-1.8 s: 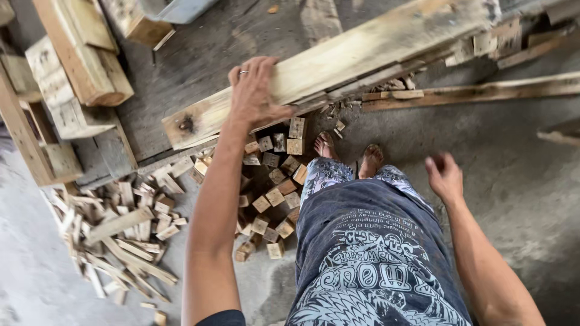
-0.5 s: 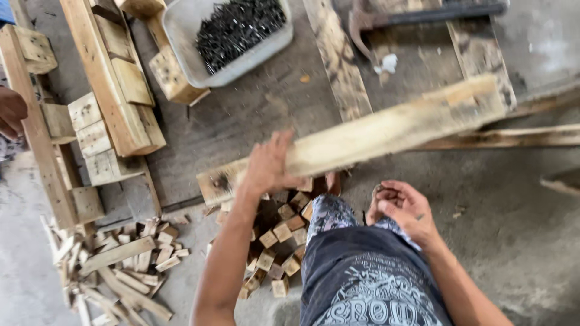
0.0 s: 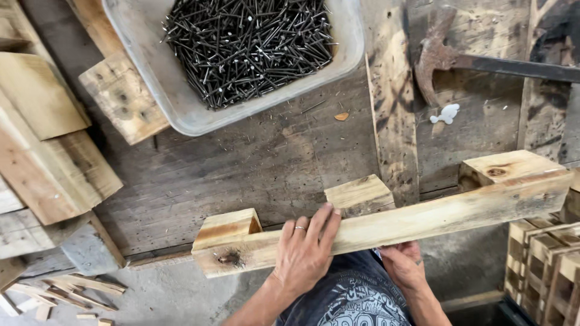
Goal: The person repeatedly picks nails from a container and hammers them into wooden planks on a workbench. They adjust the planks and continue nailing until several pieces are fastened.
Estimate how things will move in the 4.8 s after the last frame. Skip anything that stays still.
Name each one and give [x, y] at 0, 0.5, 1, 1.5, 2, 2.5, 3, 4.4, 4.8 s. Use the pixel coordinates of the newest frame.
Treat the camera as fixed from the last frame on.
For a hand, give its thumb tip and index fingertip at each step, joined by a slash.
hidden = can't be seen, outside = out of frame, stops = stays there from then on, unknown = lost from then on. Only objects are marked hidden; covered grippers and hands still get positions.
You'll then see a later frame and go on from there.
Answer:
pale wooden plank with a dark knot and end blocks: [385, 228] [385, 227] [377, 218] [368, 196] [360, 185] [366, 182] [370, 182] [378, 198] [379, 197]
short wooden spacer block: [359, 196] [343, 182] [343, 188] [329, 190] [329, 192] hidden hidden [365, 194] [367, 198]
left hand: [327, 242]/[337, 210] [329, 241]/[336, 209] [344, 190]/[362, 160] [321, 199]/[310, 182] [329, 197]/[309, 190] [355, 221]/[334, 190] [359, 220]/[335, 185] [350, 245]/[339, 207] [356, 225]/[343, 204]
right hand: [377, 245]/[389, 220] [386, 255]/[384, 194] [403, 222]/[394, 213] [391, 213]/[383, 208] [402, 209]/[387, 219] [417, 214]/[402, 221] [430, 225]/[418, 227] [395, 245]/[395, 199] [399, 248]/[397, 198]

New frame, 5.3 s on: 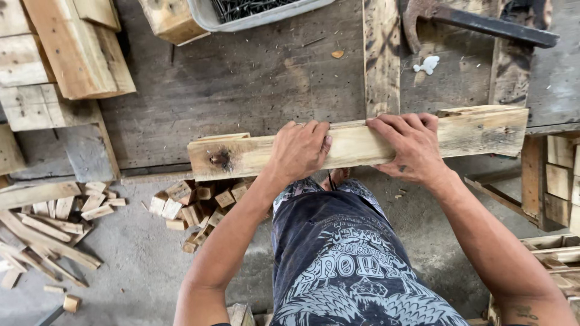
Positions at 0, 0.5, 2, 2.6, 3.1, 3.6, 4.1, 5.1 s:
short wooden spacer block: [346, 124] hidden [338, 112] stops
rusty claw hammer with a dark handle: [467, 20] [467, 20] [468, 187] [452, 223] [435, 206] [417, 170] [430, 182] [430, 165]
dark steel nail: hidden hidden hidden [336, 136] [359, 128] [364, 132] [370, 135] [369, 130]
left hand: [329, 138]/[324, 131] [329, 139]/[324, 129] outside [338, 135]/[340, 127] [361, 133]/[359, 129] [363, 138]/[365, 134] [365, 142]/[364, 130] [342, 163]/[337, 119]
right hand: [376, 168]/[371, 122] [371, 167]/[377, 109] [440, 198]/[445, 188] [424, 227]/[430, 219] [418, 221]/[421, 206] [416, 200]/[427, 175] [422, 202]/[434, 182] [429, 186]/[440, 168]

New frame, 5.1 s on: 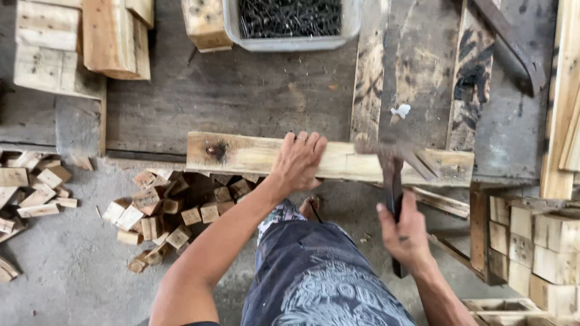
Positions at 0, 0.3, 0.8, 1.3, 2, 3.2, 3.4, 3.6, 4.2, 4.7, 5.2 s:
rusty claw hammer with a dark handle: [393, 192] [491, 258] [474, 243] [486, 274] [431, 184] [378, 197] [374, 204] [371, 204] [373, 201] [376, 203] [380, 213]
dark steel nail: hidden hidden hidden hidden hidden hidden hidden hidden [254, 32] [278, 91] [302, 149]
left hand: [318, 182]/[320, 142] [320, 183]/[321, 144] [319, 181]/[320, 142] [320, 180]/[321, 140] [318, 176]/[322, 136] [289, 38]/[286, 19] [266, 18]/[267, 12] [261, 10]/[267, 13] [255, 27]/[261, 28] [310, 138]/[293, 142] [312, 143]/[291, 157]
right hand: [391, 214]/[401, 200] [490, 252]/[498, 229] [464, 236]/[480, 222] [415, 222]/[428, 210] [410, 213]/[418, 213] [362, 213]/[372, 205] [358, 222]/[364, 219] [353, 219]/[360, 217] [352, 217]/[361, 218] [357, 219]/[365, 220] [362, 230]/[369, 230]

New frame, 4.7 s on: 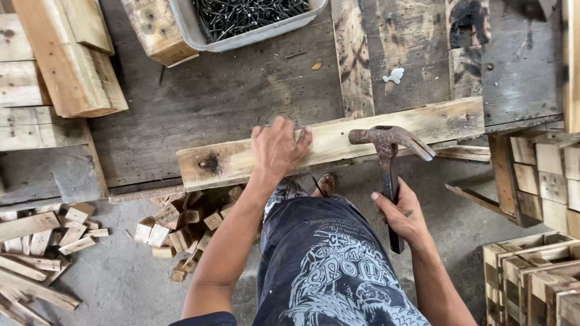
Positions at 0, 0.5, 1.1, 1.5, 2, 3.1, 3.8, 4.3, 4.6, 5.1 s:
rusty claw hammer with a dark handle: [390, 175] [396, 184] [398, 174] [411, 149] [411, 92] [434, 127] [411, 179] [427, 177] [381, 174] [458, 185]
dark steel nail: [263, 84] [302, 138] [299, 137] hidden hidden [275, 117] [316, 146] [322, 145] [327, 147] [328, 143]
left hand: [307, 126]/[290, 132] [311, 130]/[292, 148] [308, 134]/[292, 149] [316, 119]/[303, 141] [309, 120]/[301, 148] [289, 129]/[291, 120] [320, 144]/[320, 141] [324, 148]/[325, 143] [326, 151]/[327, 142] [297, 138]/[289, 129]
right hand: [374, 195]/[382, 194] [381, 205]/[388, 204] [383, 198]/[390, 194] [395, 173]/[402, 173] [414, 116]/[416, 85] [422, 145]/[426, 126] [401, 199]/[415, 181] [409, 208]/[420, 193] [384, 200]/[391, 180] [404, 202]/[417, 176]

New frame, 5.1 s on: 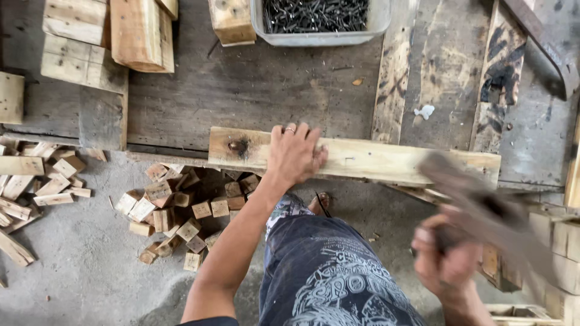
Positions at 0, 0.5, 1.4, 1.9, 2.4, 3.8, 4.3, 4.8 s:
rusty claw hammer with a dark handle: [471, 222] [526, 240] [477, 186] [489, 184] [475, 198] [405, 203] [495, 234] [437, 187]
left hand: [321, 145]/[313, 135] [331, 182]/[321, 131] [331, 177]/[324, 130] [318, 163]/[325, 131] [317, 168]/[325, 131] [320, 165]/[327, 134] [317, 158]/[324, 130] [298, 160]/[308, 131]
right hand: [415, 227]/[433, 206] [467, 240]/[485, 222] [445, 214]/[458, 204] [451, 215]/[458, 211] [432, 219]/[440, 218] [382, 218]/[390, 219] [417, 222]/[423, 224] [390, 189]/[398, 178]

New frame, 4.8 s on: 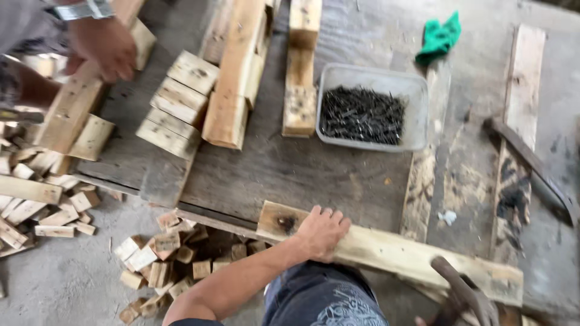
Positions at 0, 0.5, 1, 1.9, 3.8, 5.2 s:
pale wooden plank with a dark knot and end blocks: [385, 253] [444, 102] outside outside hidden outside
short wooden spacer block: hidden hidden [270, 84] [295, 51] hidden hidden
rusty claw hammer with a dark handle: [458, 297] [397, 230] [344, 170] [340, 180] [574, 269] [574, 269]
left hand: [332, 252]/[345, 226] [320, 206]/[300, 165] [259, 150]/[209, 130] [293, 88]/[259, 54] [440, 273]/[438, 261] outside
right hand: [414, 294]/[422, 283] [387, 233]/[391, 221] [341, 193]/[348, 179] [331, 197]/[336, 186] outside outside

